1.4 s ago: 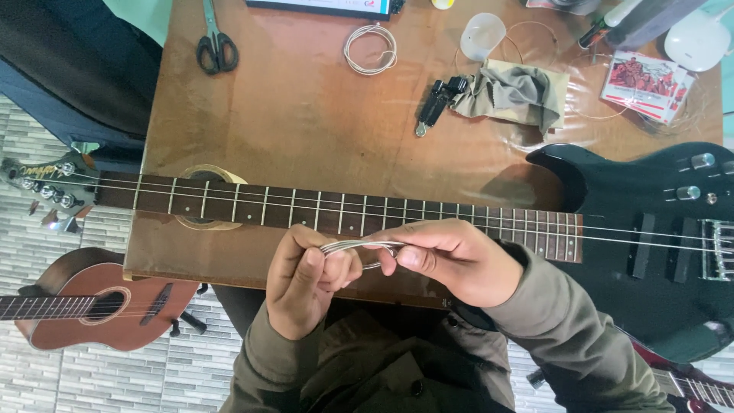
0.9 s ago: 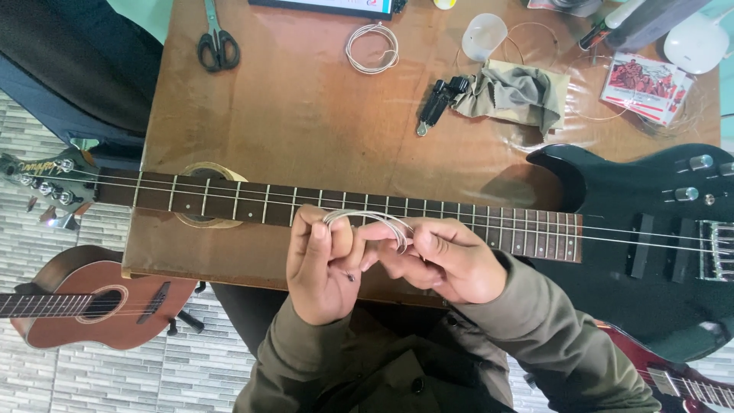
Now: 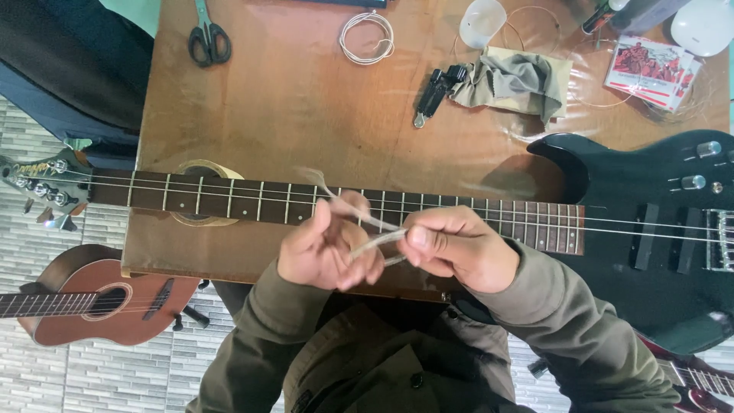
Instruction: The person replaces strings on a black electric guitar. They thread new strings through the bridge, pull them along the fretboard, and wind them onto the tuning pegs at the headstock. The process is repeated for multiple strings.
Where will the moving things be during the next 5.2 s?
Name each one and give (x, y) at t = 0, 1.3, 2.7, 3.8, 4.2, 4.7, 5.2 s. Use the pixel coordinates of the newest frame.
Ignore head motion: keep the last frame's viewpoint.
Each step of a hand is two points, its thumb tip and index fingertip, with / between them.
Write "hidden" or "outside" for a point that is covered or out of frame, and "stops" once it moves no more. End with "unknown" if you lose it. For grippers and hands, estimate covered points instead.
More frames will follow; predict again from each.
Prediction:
coiled silver bass string: (369, 235) (377, 261) (396, 235) (378, 183) (379, 187) (402, 190) (405, 196)
left hand: (324, 213)/(362, 227) (388, 283)/(389, 256) (384, 292)/(358, 263) (358, 212)/(364, 217) (360, 219)/(369, 219) (389, 211)/(398, 214) (385, 217)/(392, 216)
right hand: (409, 230)/(413, 272) (405, 239)/(420, 275) (432, 184)/(427, 220) (426, 190)/(411, 176) (436, 164)/(430, 162) (434, 188)/(419, 172) (437, 197)/(428, 188)

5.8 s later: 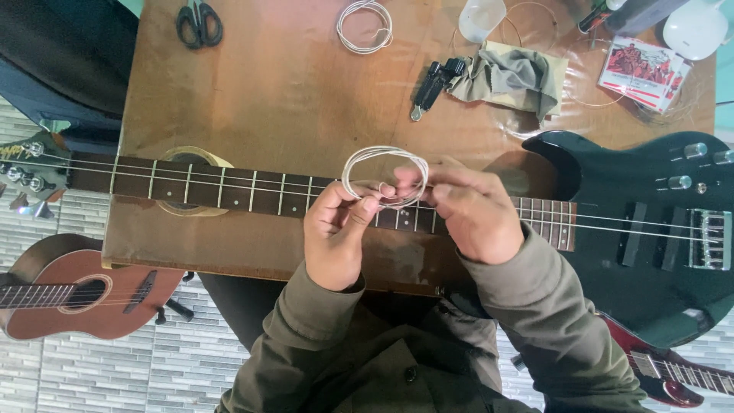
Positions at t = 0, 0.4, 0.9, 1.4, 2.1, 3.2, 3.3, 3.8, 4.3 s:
coiled silver bass string: (385, 177) (394, 171) (406, 184) (386, 185) (389, 184) (332, 24) (331, 19) (326, 26) (326, 26)
left hand: (376, 197)/(378, 202) (385, 201)/(389, 201) (390, 210)/(392, 210) (365, 201)/(365, 201) (361, 195)/(365, 189) (328, 146)/(307, 75) (308, 154)/(291, 103) outside outside/(1, 201)
right hand: (423, 186)/(408, 173) (415, 180)/(410, 159) (399, 206)/(397, 182) (397, 199)/(395, 187) (420, 189)/(417, 175) (359, 39)/(357, 45) (356, 35)/(355, 40) (297, 89)/(299, 85) (165, 182)/(172, 176)

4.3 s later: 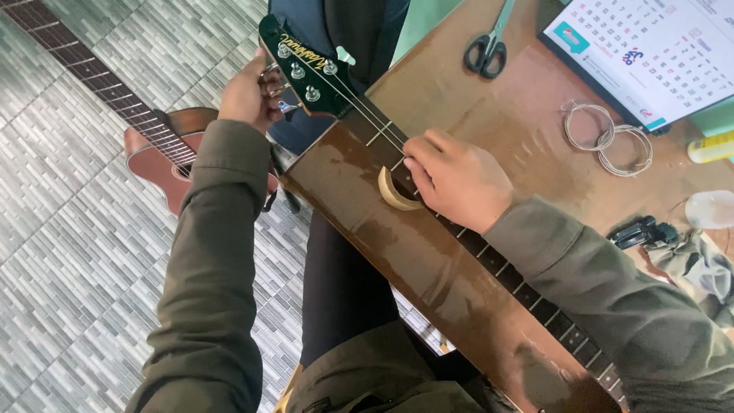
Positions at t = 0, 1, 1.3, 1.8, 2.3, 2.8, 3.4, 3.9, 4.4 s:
long thin silver bass string: (384, 135) (310, 68) (292, 51) stops
left hand: (259, 52)/(262, 78) (250, 61)/(266, 72) (264, 69)/(260, 82) (264, 60)/(262, 78) (259, 58)/(265, 64) (250, 60)/(262, 80) (265, 74)/(261, 81) (259, 75)/(264, 93) (259, 79)/(271, 81)
right hand: (410, 162)/(413, 158) (333, 88)/(329, 90) (310, 65)/(299, 51) stops

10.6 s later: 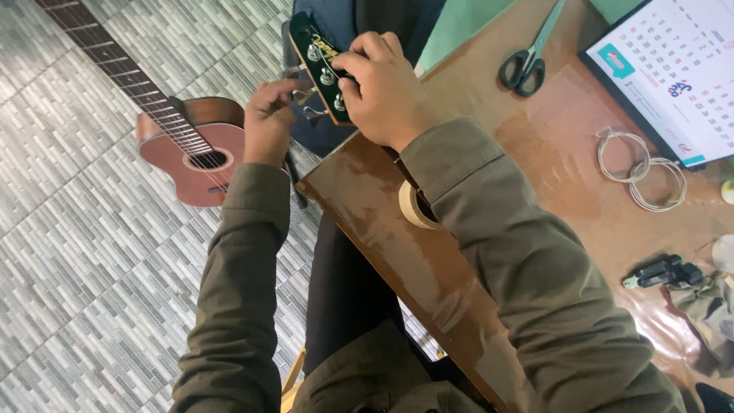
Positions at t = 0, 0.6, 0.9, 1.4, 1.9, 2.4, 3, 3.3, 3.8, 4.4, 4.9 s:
long thin silver bass string: (329, 65) (330, 66) (329, 66) (331, 69) (335, 66) (327, 52) (318, 45) (317, 43) (300, 16) (403, 181) (413, 151)
left hand: (288, 116)/(301, 85) (289, 116)/(302, 89) (289, 113)/(293, 69) (289, 114)/(293, 76) (293, 117)/(292, 69) (296, 110)/(306, 85) (287, 112)/(295, 101) (290, 117)/(294, 103) (288, 116)/(295, 102) (308, 87)/(325, 69) (397, 148)/(407, 148)
right hand: (342, 78)/(337, 64) (343, 78)/(337, 63) (342, 79)/(337, 63) (342, 80)/(338, 62) (349, 78)/(339, 65) (350, 70)/(334, 53) (328, 43)/(333, 54) (330, 42)/(324, 47) (308, 17)/(290, 13) (364, 54)/(344, 53) (423, 156)/(417, 150)

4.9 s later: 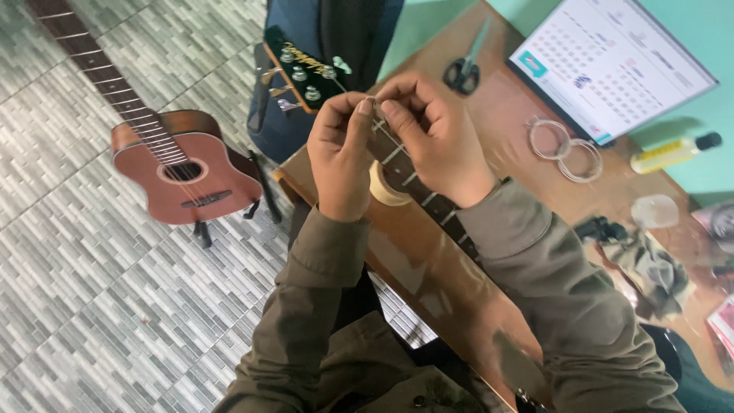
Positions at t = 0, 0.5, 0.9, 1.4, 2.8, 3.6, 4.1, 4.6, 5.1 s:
long thin silver bass string: (376, 106) (555, 202) (557, 191) (563, 202) (554, 177) (635, 168) (631, 205) (707, 251) (727, 297)
left hand: (363, 104)/(372, 107) (413, 138)/(410, 133) (423, 160)/(424, 152) (420, 176)/(425, 165) (444, 271)/(440, 280) (426, 233)/(429, 238) (402, 176)/(400, 175) (604, 351)/(606, 346) outside
right hand: (384, 105)/(379, 103) (436, 138)/(424, 128) (448, 146)/(427, 150) (444, 168)/(429, 162) (467, 234)/(449, 261) (470, 233)/(459, 211) (575, 323)/(584, 303) (668, 390)/(669, 377) outside

